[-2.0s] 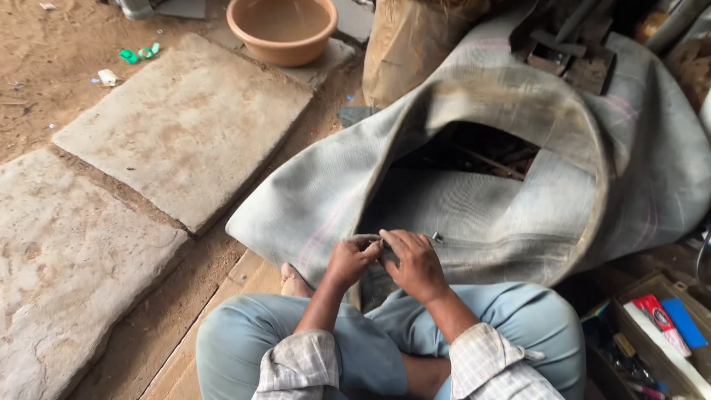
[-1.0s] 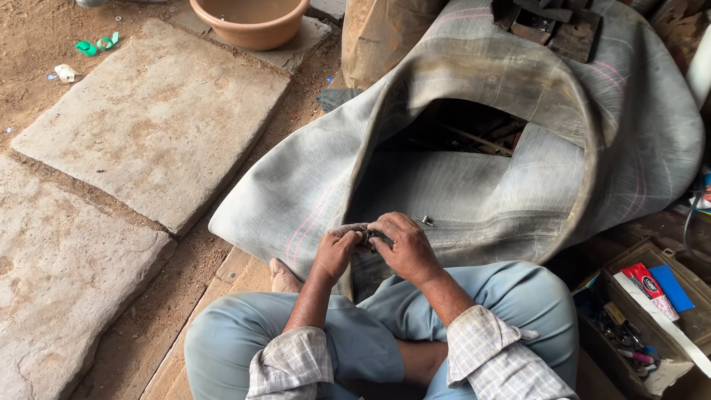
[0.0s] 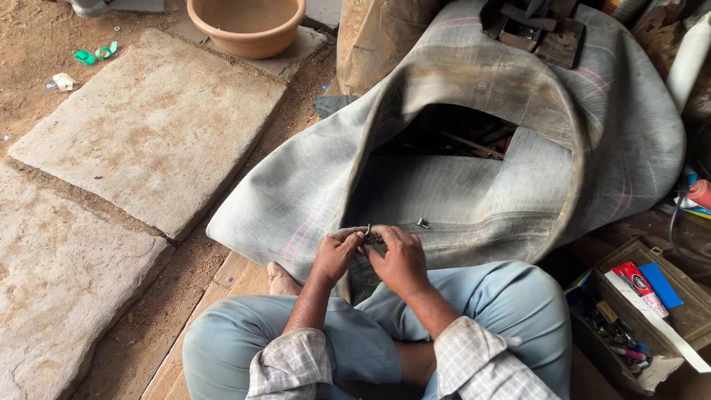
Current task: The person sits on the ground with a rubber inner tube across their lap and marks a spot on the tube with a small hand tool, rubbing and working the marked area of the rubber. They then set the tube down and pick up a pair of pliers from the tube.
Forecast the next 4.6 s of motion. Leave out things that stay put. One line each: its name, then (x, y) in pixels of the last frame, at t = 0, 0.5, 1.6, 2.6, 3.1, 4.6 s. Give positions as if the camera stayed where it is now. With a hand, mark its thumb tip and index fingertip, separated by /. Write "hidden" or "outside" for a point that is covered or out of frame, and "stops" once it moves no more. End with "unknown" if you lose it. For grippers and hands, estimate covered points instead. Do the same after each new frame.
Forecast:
small cross-shaped metal valve tool: (368, 232) (370, 234) (369, 229) (369, 232) (365, 236) (352, 230)
left hand: (360, 234)/(366, 231) (362, 230)/(366, 231) (363, 233)/(366, 230) (359, 225)/(368, 233) (349, 229)/(369, 230) (348, 235)/(345, 232)
right hand: (364, 247)/(373, 230) (363, 249)/(377, 229) (368, 248)/(376, 224) (368, 242)/(379, 240) (368, 250)/(373, 227) (351, 240)/(369, 224)

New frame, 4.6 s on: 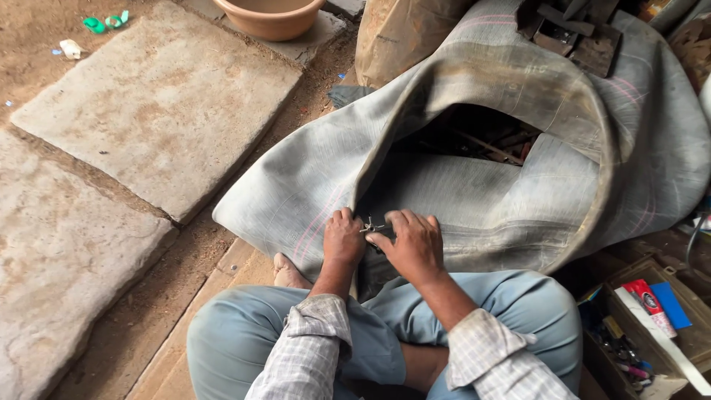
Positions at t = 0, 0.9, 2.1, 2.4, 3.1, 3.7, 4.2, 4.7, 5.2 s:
right hand: (369, 237)/(389, 222) (367, 243)/(390, 228) (377, 247)/(378, 223) (375, 227)/(390, 244) (382, 229)/(401, 246) (373, 246)/(389, 219) (364, 239)/(393, 238) (370, 251)/(383, 226) (376, 253)/(380, 229)

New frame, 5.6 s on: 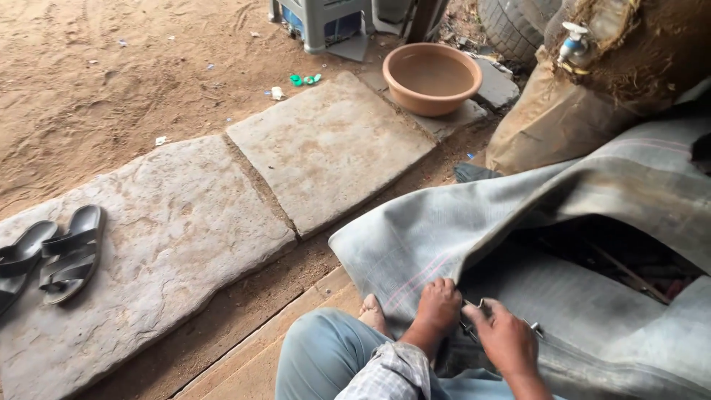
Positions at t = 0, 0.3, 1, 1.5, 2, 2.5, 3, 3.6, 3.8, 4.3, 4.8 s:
large grey rubber inner tube: (578, 298) (582, 296) (581, 298) (591, 299) (595, 304) (593, 306) (590, 295) (588, 302) (587, 305) (593, 309) (590, 304)
right hand: (469, 306)/(486, 296) (467, 328)/(474, 302) (468, 312)/(478, 307) (485, 313)/(504, 316) (473, 332)/(489, 327) (471, 322)/(487, 295) (472, 330)/(481, 308) (466, 311)/(480, 317) (466, 321)/(488, 295) (474, 324)/(493, 319) (477, 313)/(493, 322)

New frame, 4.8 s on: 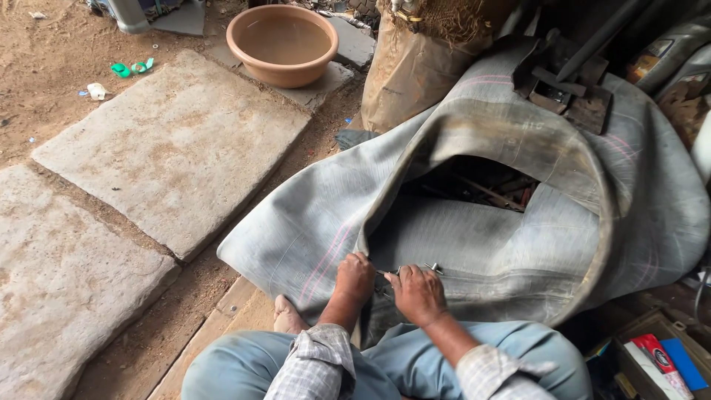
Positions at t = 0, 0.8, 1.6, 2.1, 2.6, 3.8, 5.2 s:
large grey rubber inner tube: (471, 233) (479, 236) (479, 232) (478, 229) (482, 236) stops
left hand: (365, 272)/(359, 268) (372, 267)/(369, 267) (374, 278)/(368, 275) (377, 271)/(373, 268) (378, 271)/(374, 270) (376, 272)/(372, 269) (381, 276)/(373, 273)
right hand: (385, 277)/(401, 279) (398, 293)/(391, 258) (394, 286)/(411, 284) (395, 274)/(415, 288) (405, 288)/(404, 265) (404, 268)/(416, 282) (399, 277)/(417, 284)

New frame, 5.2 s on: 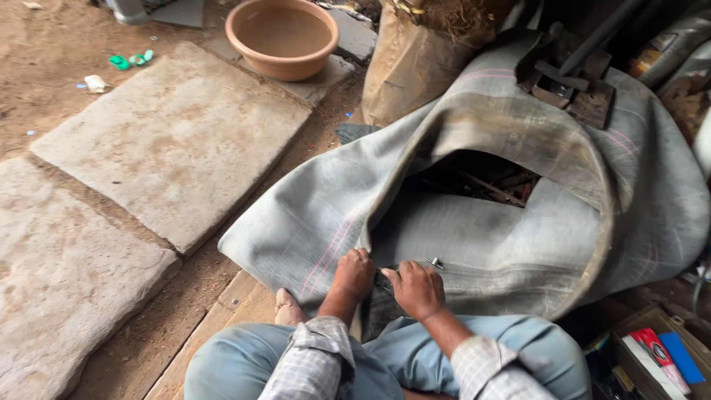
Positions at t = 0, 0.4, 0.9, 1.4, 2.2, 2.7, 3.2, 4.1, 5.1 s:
left hand: (368, 269)/(362, 266) (368, 269)/(364, 265) (368, 262)/(365, 263) (367, 271)/(367, 269) (367, 281)/(370, 273) (370, 280)/(367, 276) (369, 265)/(365, 262) (378, 263)/(371, 268) (390, 263)/(382, 266)
right hand: (385, 270)/(403, 277) (393, 263)/(405, 281) (395, 283)/(385, 248) (389, 281)/(386, 268) (389, 295)/(381, 274) (390, 295)/(381, 271) (385, 282)/(398, 271) (383, 286)/(395, 270) (383, 270)/(399, 257)

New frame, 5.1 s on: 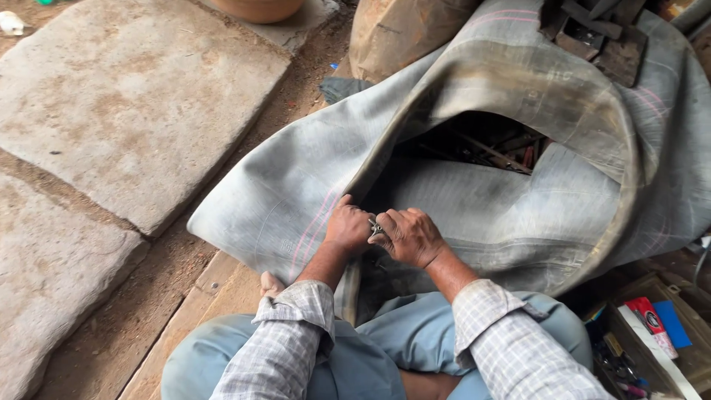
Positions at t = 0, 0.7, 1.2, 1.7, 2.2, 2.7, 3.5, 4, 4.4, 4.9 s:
small cross-shaped metal valve tool: (374, 227) (385, 227) (394, 230) (377, 240) (366, 240) (361, 238) (362, 236) (361, 235) (368, 246) (366, 245)
large grey rubber inner tube: (472, 194) (473, 196) (474, 194) (469, 195) (471, 193) (472, 201) (475, 211) (469, 194) (459, 186) (459, 190)
left hand: (375, 230)/(366, 233) (378, 225)/(366, 234) (382, 225)/(369, 230) (371, 222)/(367, 216) (350, 228)/(347, 226) (356, 231)/(352, 228) (374, 235)/(362, 227) (352, 239)/(349, 227) (349, 233)/(341, 228) (346, 240)/(342, 237)
right hand: (367, 240)/(385, 224) (377, 232)/(390, 231) (387, 231)/(397, 235) (382, 263)/(377, 222) (365, 255)/(376, 237) (458, 159)/(475, 141) (437, 222)/(459, 189) (362, 251)/(366, 219) (368, 262)/(391, 251) (368, 263)/(393, 252)

